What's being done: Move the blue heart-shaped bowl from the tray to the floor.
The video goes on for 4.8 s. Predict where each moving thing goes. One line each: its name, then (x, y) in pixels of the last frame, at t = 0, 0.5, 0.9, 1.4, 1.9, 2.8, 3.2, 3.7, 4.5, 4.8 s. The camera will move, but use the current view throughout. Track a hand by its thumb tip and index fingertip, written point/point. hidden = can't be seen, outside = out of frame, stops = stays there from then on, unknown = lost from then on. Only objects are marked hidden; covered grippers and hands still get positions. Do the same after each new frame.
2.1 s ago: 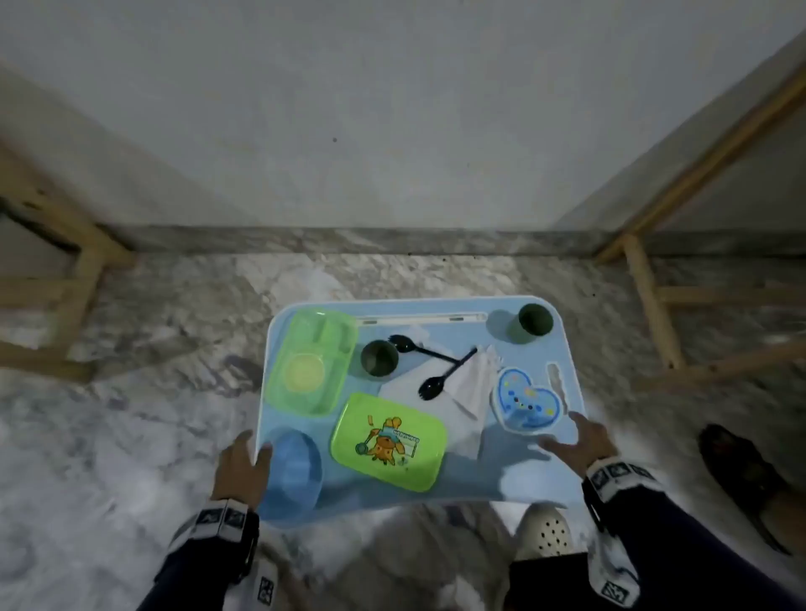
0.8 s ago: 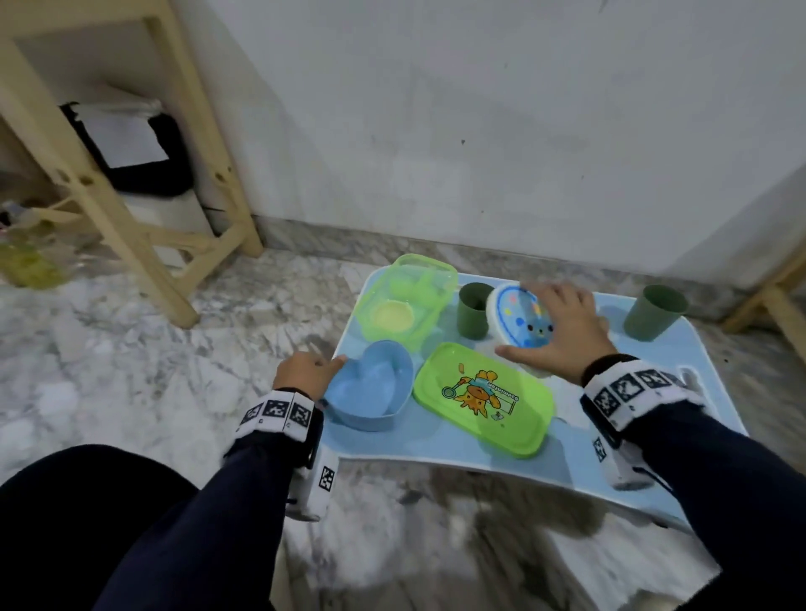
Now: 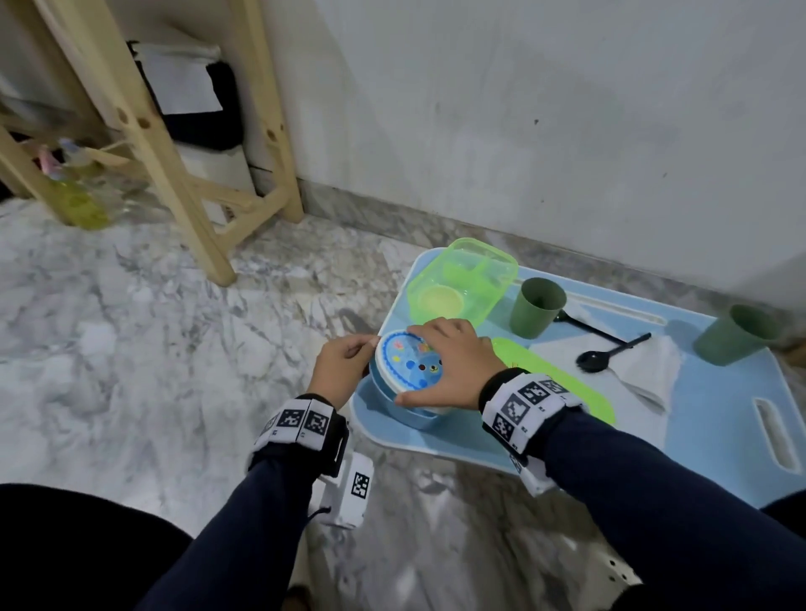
blue heart-shaped lid with bear print: (413, 362) (422, 373) (423, 375) (414, 364) (412, 362) (430, 299) (330, 217) (241, 316) (257, 369) (262, 388)
blue heart-shaped bowl: (411, 393) (419, 398) (421, 399) (413, 389) (411, 386) (428, 310) (333, 235) (248, 335) (257, 391) (261, 411)
left hand: (375, 342)/(386, 344) (377, 345)/(390, 342) (379, 345)/(395, 343) (379, 343)/(382, 330) (381, 339)/(377, 325) (434, 332)/(399, 261) (323, 234)/(296, 185) unknown
right hand: (394, 397)/(406, 331) (434, 357)/(462, 334) (442, 372)/(463, 341) (444, 362)/(457, 335) (436, 363)/(457, 332) (463, 285)/(466, 255) (367, 206)/(368, 179) (265, 303)/(270, 291) unknown

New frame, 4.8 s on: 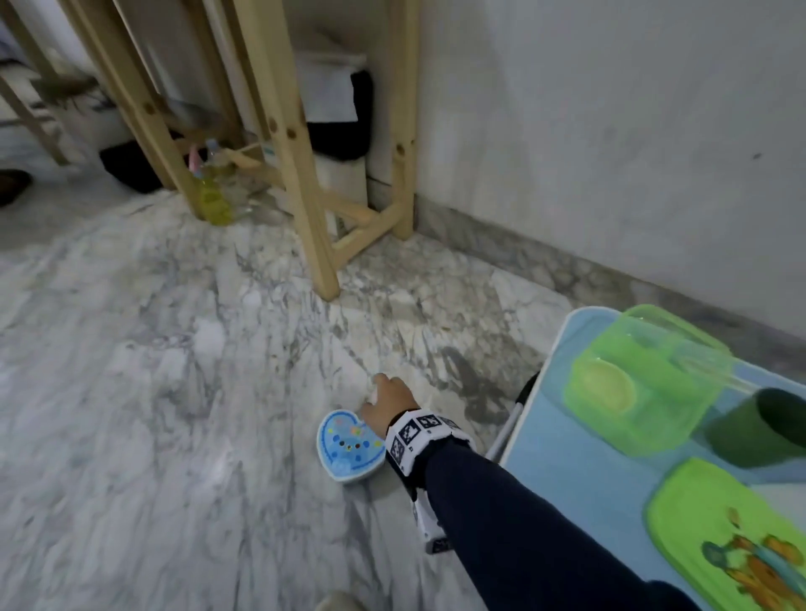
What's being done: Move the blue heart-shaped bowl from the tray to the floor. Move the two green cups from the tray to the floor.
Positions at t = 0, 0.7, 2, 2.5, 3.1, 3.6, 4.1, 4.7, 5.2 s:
green plastic cup: (758, 430) (758, 430) (743, 415) outside outside (565, 245) hidden hidden (414, 395)
green plastic cup: hidden hidden outside outside outside (630, 225) hidden hidden (411, 389)
left hand: (53, 433)/(59, 420) (547, 170)/(535, 155) (785, 459)/(772, 370) outside outside (489, 240)/(463, 202) unknown
right hand: (366, 401)/(375, 378) outside outside outside outside (592, 214)/(610, 174) unknown

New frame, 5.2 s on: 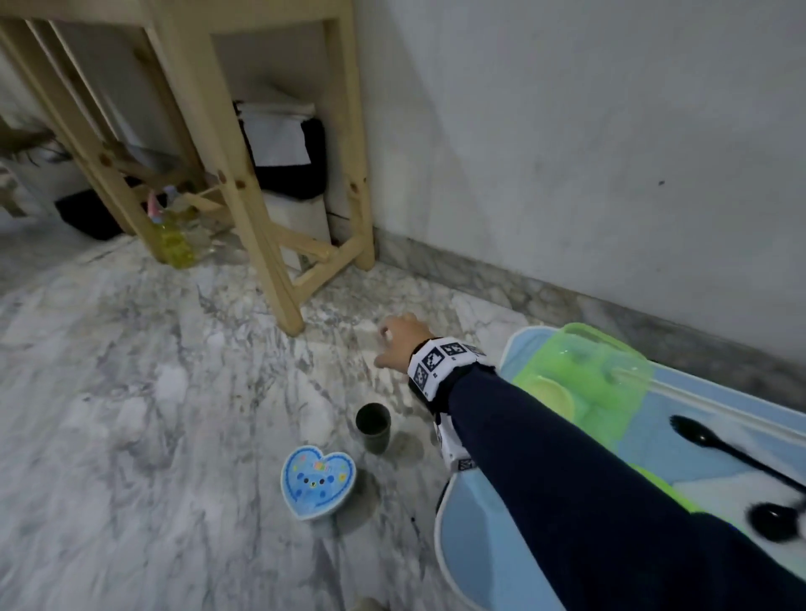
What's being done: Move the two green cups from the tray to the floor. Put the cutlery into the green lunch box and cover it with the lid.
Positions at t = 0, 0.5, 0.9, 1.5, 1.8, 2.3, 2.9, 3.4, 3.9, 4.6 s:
black plastic spoon and fork: (759, 479) (759, 479) (759, 479) (750, 470) (731, 481) (754, 463) (709, 411) (593, 428) (581, 451) (581, 451)
translucent green lunch box: (586, 384) (586, 384) (586, 384) (582, 396) (578, 407) (578, 408) (582, 409) (563, 431) (561, 431) (585, 428)
green lunch box lid with cartoon print: (667, 490) (667, 490) (667, 490) (667, 490) (667, 490) (667, 490) (667, 490) (667, 490) (667, 490) (665, 565)

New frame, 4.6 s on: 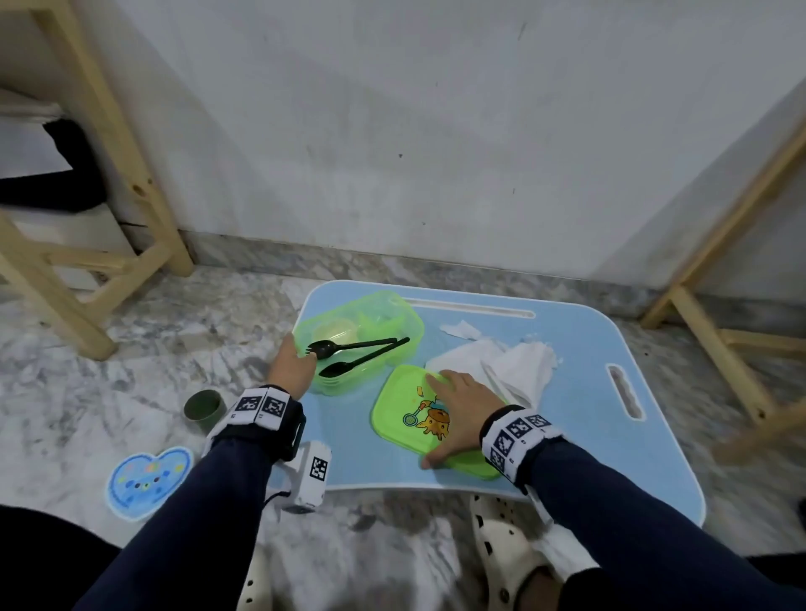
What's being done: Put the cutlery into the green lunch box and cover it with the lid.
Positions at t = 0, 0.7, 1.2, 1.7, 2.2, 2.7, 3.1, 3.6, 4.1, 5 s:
translucent green lunch box: (359, 341) (350, 347) (357, 368) (365, 366) (366, 367) (368, 367) (362, 364) (363, 365) (366, 366) (155, 303)
green lunch box lid with cartoon print: (433, 420) (469, 337) (350, 335) (360, 335) (363, 335) (363, 336) (359, 335) (360, 336) (363, 339) (137, 273)
left hand: (309, 359)/(305, 342) (294, 354)/(299, 328) (312, 314)/(319, 326) (329, 323)/(309, 305) (329, 319)/(314, 302) (324, 327)/(310, 314) (321, 325)/(304, 309) (323, 331)/(304, 313) (326, 332)/(309, 310) (53, 266)/(70, 248)
right hand: (422, 464)/(426, 377) (451, 371)/(458, 303) (357, 378)/(331, 315) (381, 331)/(406, 303) (401, 327)/(419, 305) (403, 320)/(421, 306) (409, 328)/(422, 306) (399, 333)/(422, 305) (405, 350)/(427, 316) (218, 267)/(237, 229)

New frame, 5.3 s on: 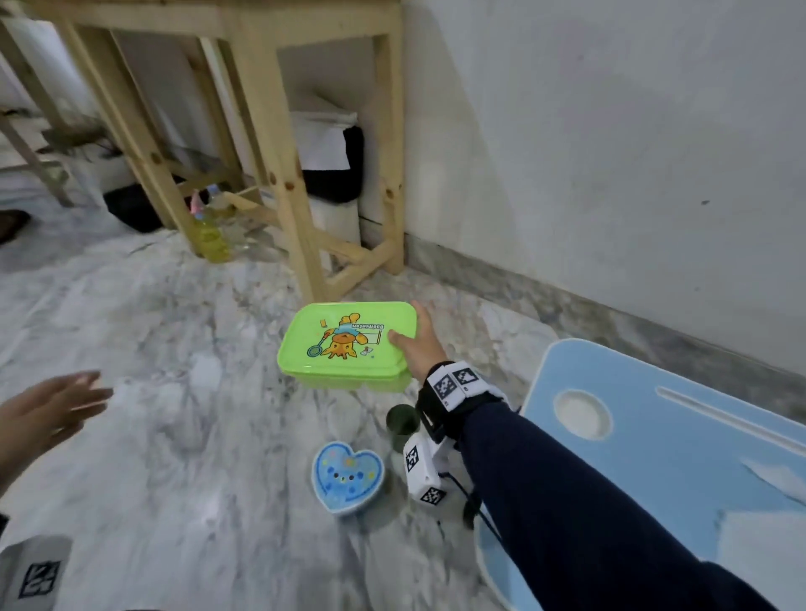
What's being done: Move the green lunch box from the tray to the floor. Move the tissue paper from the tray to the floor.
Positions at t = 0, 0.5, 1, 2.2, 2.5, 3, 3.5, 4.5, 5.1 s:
translucent green lunch box: (351, 360) hidden hidden (305, 426) stops
green lunch box lid with cartoon print: (350, 339) hidden hidden (303, 409) stops
white tissue paper: (766, 548) hidden hidden hidden hidden hidden hidden hidden (333, 417)

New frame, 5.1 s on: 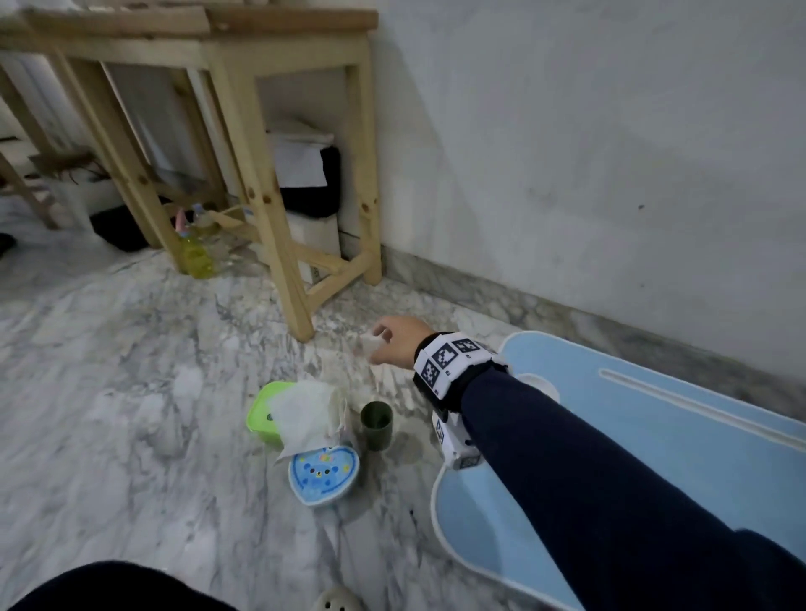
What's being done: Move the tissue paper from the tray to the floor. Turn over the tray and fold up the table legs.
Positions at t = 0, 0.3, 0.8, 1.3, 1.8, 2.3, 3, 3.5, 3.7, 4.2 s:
light blue folding tray table: (649, 472) (649, 472) (649, 472) (628, 469) (650, 398) (659, 364) (654, 436) (666, 433) stops

